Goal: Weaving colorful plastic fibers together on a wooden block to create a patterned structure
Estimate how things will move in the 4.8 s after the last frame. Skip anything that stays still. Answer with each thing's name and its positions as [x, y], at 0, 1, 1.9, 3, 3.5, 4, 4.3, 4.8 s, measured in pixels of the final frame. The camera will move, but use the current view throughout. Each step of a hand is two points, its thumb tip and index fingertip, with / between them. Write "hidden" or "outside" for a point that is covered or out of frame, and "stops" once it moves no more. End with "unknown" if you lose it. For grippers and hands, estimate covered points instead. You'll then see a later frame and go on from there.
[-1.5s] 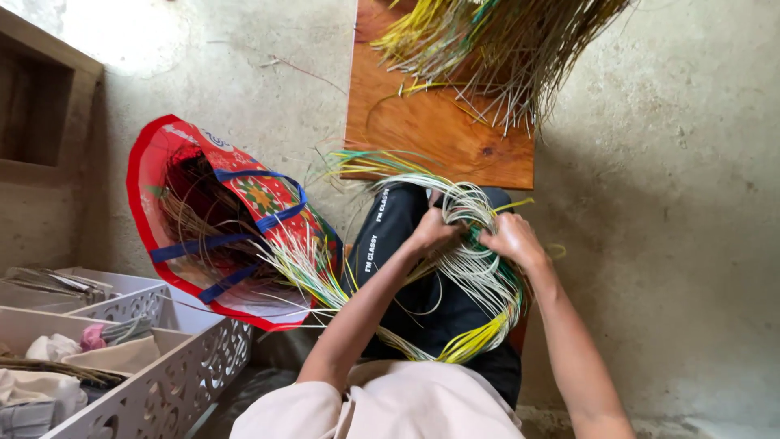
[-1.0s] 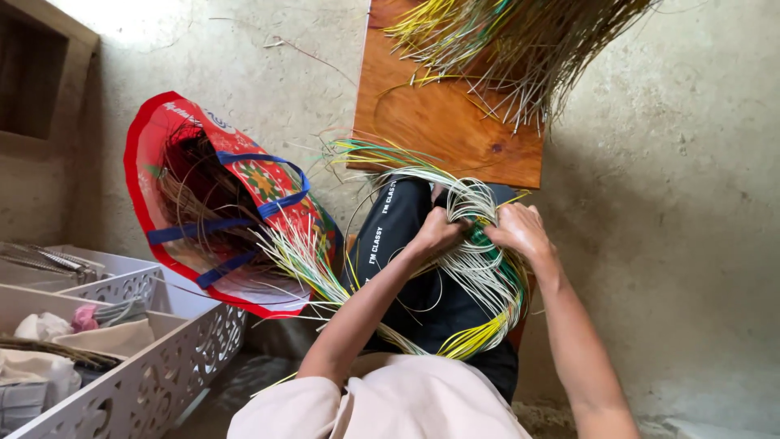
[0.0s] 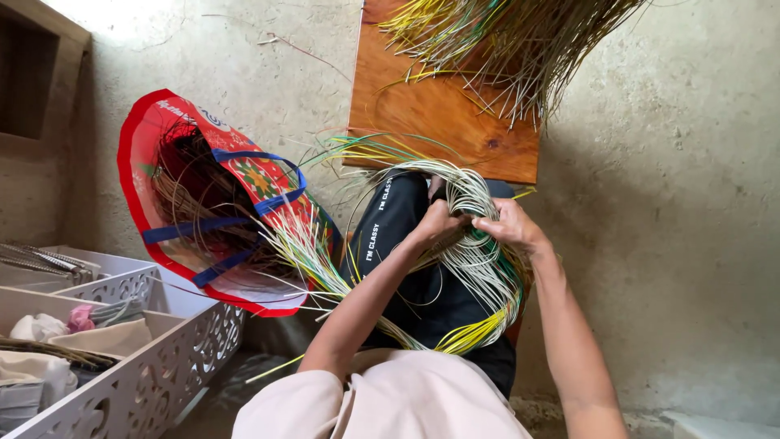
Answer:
woven bundle of white, green and yellow fibers: [469, 254] [468, 250] [469, 248] [483, 242] [476, 237] [475, 232] [475, 235] [466, 244]
left hand: [474, 212]/[464, 214] [472, 214]/[466, 212] [475, 197]/[479, 187] [512, 196]/[533, 154] [517, 182]/[514, 132] [477, 106]/[472, 64] [483, 67]/[486, 55] [414, 71]/[426, 82]
right hand: [470, 224]/[473, 220] [459, 213]/[470, 204] [476, 233]/[479, 228] [507, 237]/[518, 220] [508, 232]/[519, 212] [533, 256]/[541, 236] [554, 261]/[556, 250] [614, 277]/[612, 258]

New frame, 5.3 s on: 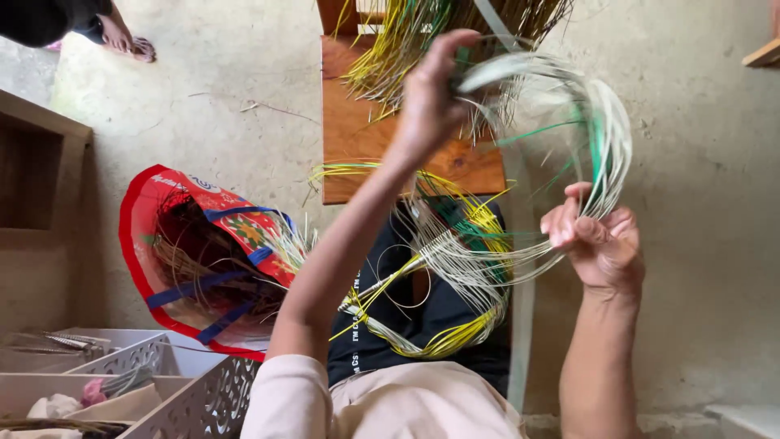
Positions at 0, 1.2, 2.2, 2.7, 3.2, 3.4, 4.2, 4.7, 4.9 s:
woven bundle of white, green and yellow fibers: [446, 248] [441, 241] [443, 257] [441, 262] stops
left hand: [468, 100]/[467, 40] [260, 72]/[268, 80] [445, 220]/[435, 225] [440, 234]/[441, 234] [442, 233]/[442, 233] [446, 235]/[446, 234] [444, 234]/[444, 237] [442, 230]/[440, 230] [447, 227]/[443, 232]
right hand: [578, 233]/[567, 197] [563, 305]/[551, 307] [477, 266]/[479, 260] [474, 257]/[481, 237] [487, 246]/[493, 244] [475, 251]/[478, 238] [449, 229]/[446, 213] [446, 230]/[447, 224] [454, 233]/[452, 231]

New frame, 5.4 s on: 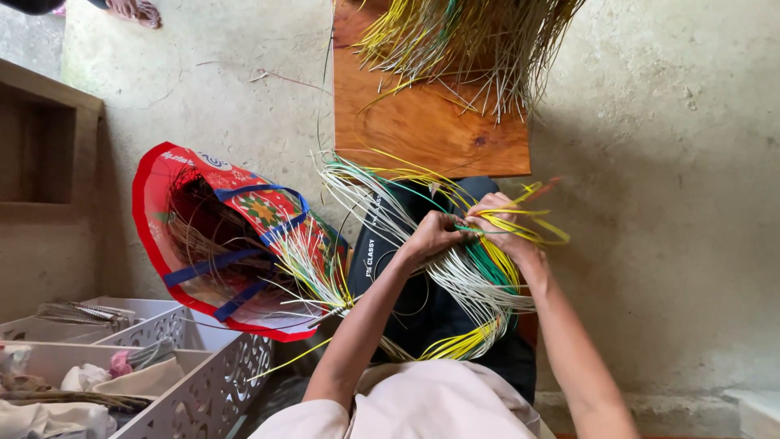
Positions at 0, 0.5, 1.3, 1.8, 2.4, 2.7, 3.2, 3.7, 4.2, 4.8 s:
left hand: [468, 236]/[465, 234] [467, 226]/[463, 233] [470, 226]/[465, 225] [472, 221]/[466, 228] [474, 230]/[468, 230] [472, 219]/[468, 219] [472, 225]/[465, 228] [467, 218]/[463, 224] [463, 216]/[460, 215] [468, 224]/[462, 228]

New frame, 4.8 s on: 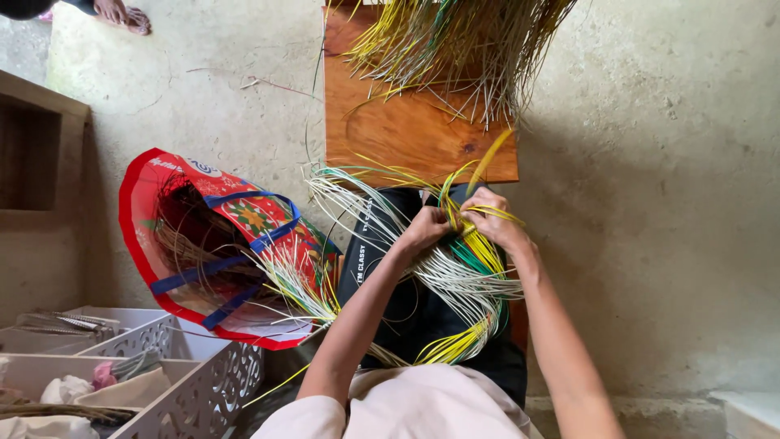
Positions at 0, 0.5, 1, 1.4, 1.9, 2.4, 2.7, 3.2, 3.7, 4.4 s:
left hand: [461, 227]/[455, 231] [459, 216]/[455, 222] [463, 218]/[458, 223] [461, 217]/[458, 224] [466, 212]/[457, 220] [465, 209]/[457, 213] [467, 215]/[452, 214] [462, 211]/[451, 217] [469, 214]/[453, 201] [402, 91]/[400, 104]
right hand: [462, 215]/[460, 212] [460, 211]/[461, 207] [460, 209]/[460, 207] [461, 206]/[464, 205] [462, 207]/[461, 202] [476, 203]/[477, 203] [458, 221]/[471, 208] [463, 203]/[467, 206] [600, 152]/[604, 130] [628, 250]/[643, 231]

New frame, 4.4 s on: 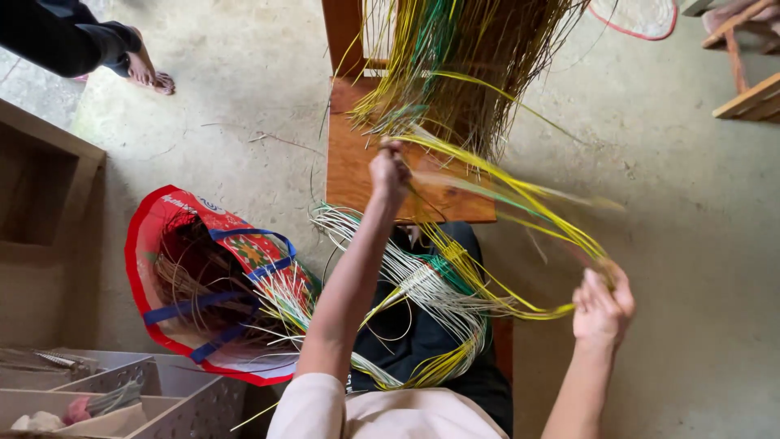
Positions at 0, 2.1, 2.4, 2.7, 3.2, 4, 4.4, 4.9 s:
woven bundle of white, green and yellow fibers: [427, 276] [429, 315] [429, 315] [425, 295] [430, 297] [446, 311] [433, 306] [424, 319]
left hand: [396, 140]/[395, 150] outside [420, 320]/[414, 305] [398, 302]/[389, 304] [403, 303]/[397, 305] [419, 306]/[413, 310] stops
right hand: [592, 274]/[603, 257] [500, 270]/[495, 269] [496, 238]/[493, 236] [473, 248]/[468, 242] [468, 239]/[466, 237] [485, 153]/[492, 146] [435, 259]/[443, 243] [446, 210]/[449, 188]

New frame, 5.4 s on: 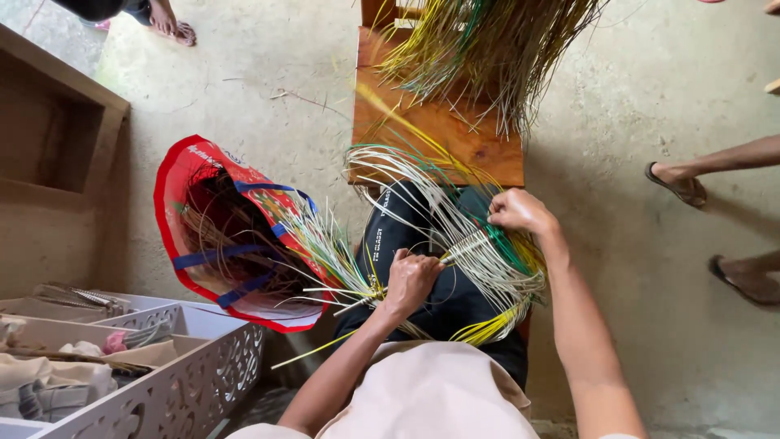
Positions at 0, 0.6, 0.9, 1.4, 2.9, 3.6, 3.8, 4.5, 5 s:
woven bundle of white, green and yellow fibers: [463, 248] [460, 242] [457, 242] [459, 252] [508, 243] [485, 247] [476, 242] [486, 235] [484, 233]
right hand: [490, 221]/[492, 217] [482, 207]/[484, 205] [477, 215]/[486, 215] [432, 246]/[445, 197] [521, 212]/[518, 208] [512, 206]/[510, 202] [520, 214]/[520, 211] outside [540, 280]/[542, 292]

